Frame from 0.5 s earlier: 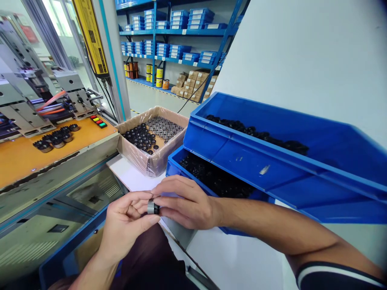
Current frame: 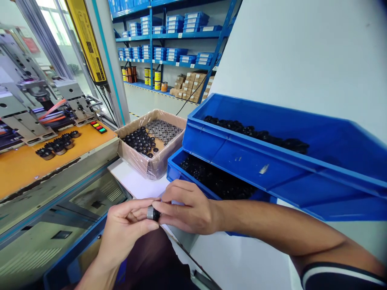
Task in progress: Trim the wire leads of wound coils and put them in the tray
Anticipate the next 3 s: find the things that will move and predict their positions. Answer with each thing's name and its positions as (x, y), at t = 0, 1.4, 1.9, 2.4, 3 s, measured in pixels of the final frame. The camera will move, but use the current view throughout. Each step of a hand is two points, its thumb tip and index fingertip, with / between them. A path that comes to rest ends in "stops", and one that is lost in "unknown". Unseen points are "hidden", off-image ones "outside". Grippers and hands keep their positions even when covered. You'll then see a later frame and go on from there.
grey metal stator core: (151, 213) (133, 218) (135, 228) (130, 216) (143, 211)
black plastic end cap: (156, 214) (129, 219) (131, 229) hidden hidden
black plastic end cap: hidden hidden hidden (169, 168) (147, 210)
left hand: (159, 224)/(154, 201) (145, 221)/(138, 207) (136, 251)/(147, 209) (139, 224)/(136, 205) (151, 220)/(146, 200)

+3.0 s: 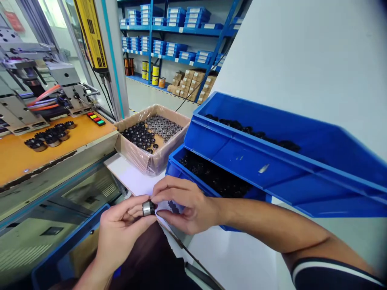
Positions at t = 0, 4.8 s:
left hand: (155, 218)/(150, 197) (157, 142)/(159, 135)

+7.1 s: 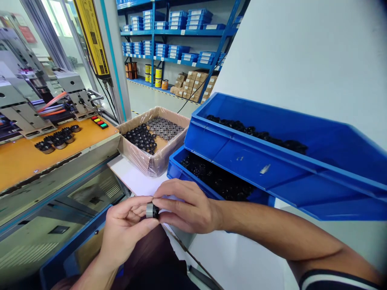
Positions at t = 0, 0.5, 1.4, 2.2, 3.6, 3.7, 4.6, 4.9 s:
grey metal stator core: (150, 210) (150, 210) (138, 216) (133, 206) (145, 217) (147, 218) (151, 211) (155, 212)
left hand: (158, 220)/(154, 199) (159, 221)/(154, 199) (143, 218)/(143, 209) (141, 213)/(137, 197) (158, 228)/(153, 205) (162, 228)/(155, 206) (147, 210)/(151, 190) (152, 213)/(153, 202)
right hand: (158, 218)/(155, 205) (158, 219)/(156, 207) (202, 140)/(198, 131) (227, 110)/(236, 121) (156, 226)/(152, 210) (156, 229)/(153, 209) (156, 216)/(151, 205) (159, 212)/(153, 207)

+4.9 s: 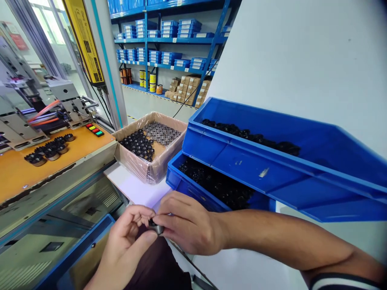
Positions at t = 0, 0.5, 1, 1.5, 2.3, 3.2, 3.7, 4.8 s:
grey metal stator core: (157, 227) (152, 143) hidden hidden hidden hidden hidden hidden
bunch of black capped cores: (45, 151) (45, 151) (45, 151) (45, 158) (43, 160) (25, 166) (16, 159) (158, 145)
left hand: (154, 227)/(154, 214) (156, 146)/(154, 149) (156, 143)/(153, 140) (56, 162)/(50, 152) (61, 160)/(47, 158) (37, 163)/(32, 162) (37, 152)/(28, 154) (162, 151)/(160, 144)
right hand: (161, 227)/(154, 222) (183, 176)/(181, 169) (187, 178)/(182, 178) (185, 181)/(181, 182) (184, 182)/(181, 182) (184, 182)/(180, 181) (184, 179)/(180, 180) (187, 182)/(183, 181)

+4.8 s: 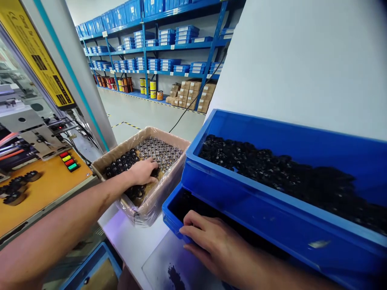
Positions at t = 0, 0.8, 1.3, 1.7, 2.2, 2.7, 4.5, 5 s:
bunch of black capped cores: (152, 171) (152, 172) (150, 174) (147, 177) (147, 177) (147, 177) hidden hidden
few black capped cores: (13, 190) (13, 190) (13, 190) (13, 190) (3, 207) (16, 199) hidden hidden
left hand: (157, 180)/(156, 169) (149, 177)/(152, 173) (151, 181)/(147, 180) (72, 189)/(69, 185) (4, 218)/(4, 209) (35, 201)/(33, 200) unknown

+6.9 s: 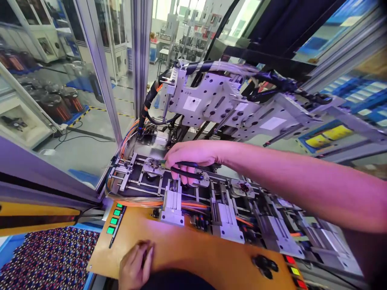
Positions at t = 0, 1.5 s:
black-handled wire cutters: (180, 168) (253, 179)
right hand: (166, 169)/(169, 173) (229, 182)/(240, 185)

